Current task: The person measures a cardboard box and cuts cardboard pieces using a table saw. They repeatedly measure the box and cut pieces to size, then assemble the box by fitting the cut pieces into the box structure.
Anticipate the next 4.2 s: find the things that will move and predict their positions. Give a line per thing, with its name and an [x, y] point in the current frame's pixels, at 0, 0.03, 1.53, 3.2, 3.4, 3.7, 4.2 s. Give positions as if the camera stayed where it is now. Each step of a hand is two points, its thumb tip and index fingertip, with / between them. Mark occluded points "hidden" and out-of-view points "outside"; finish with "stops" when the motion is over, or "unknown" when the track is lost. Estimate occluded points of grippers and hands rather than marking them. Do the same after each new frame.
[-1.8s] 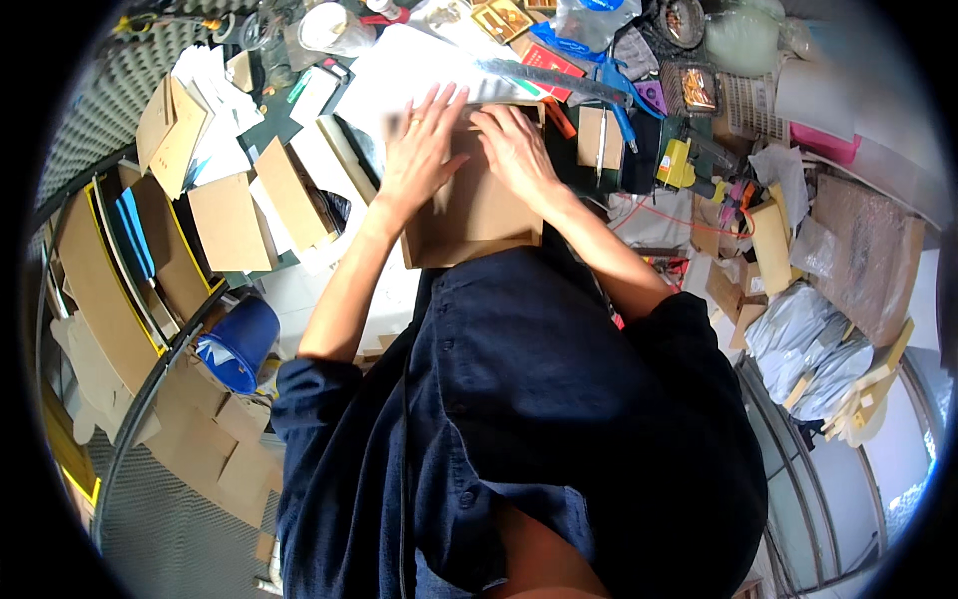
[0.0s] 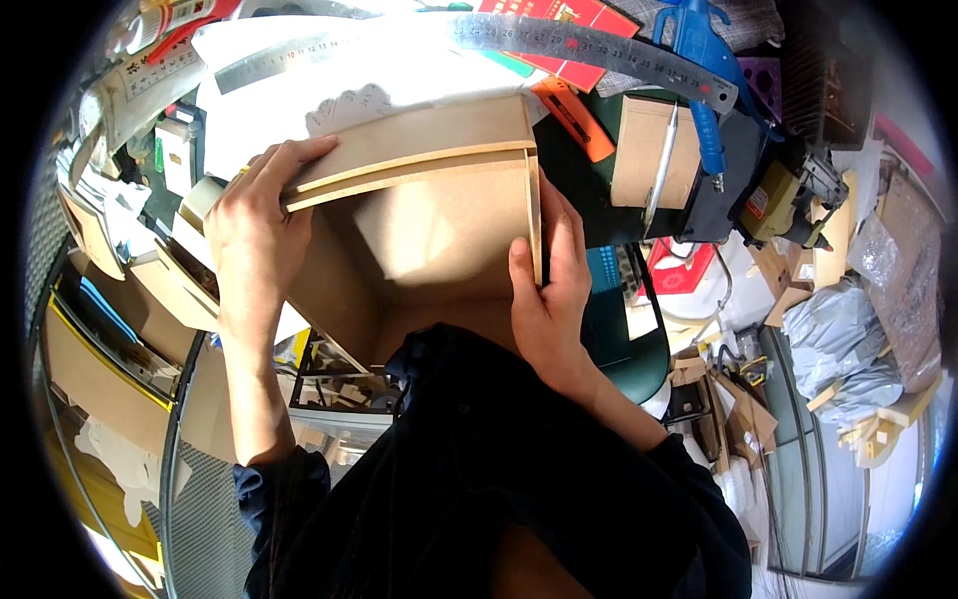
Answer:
open brown cardboard box: [412, 247] [412, 247] [422, 223] hidden hidden hidden hidden
left hand: [294, 188]/[326, 136] [294, 187]/[324, 136] [311, 137]/[316, 102] [534, 450]/[533, 445] [530, 433]/[529, 425] [514, 421]/[511, 412] [489, 500]/[487, 498]
right hand: [522, 243]/[544, 176] [521, 244]/[544, 175] [527, 182]/[547, 126] unknown

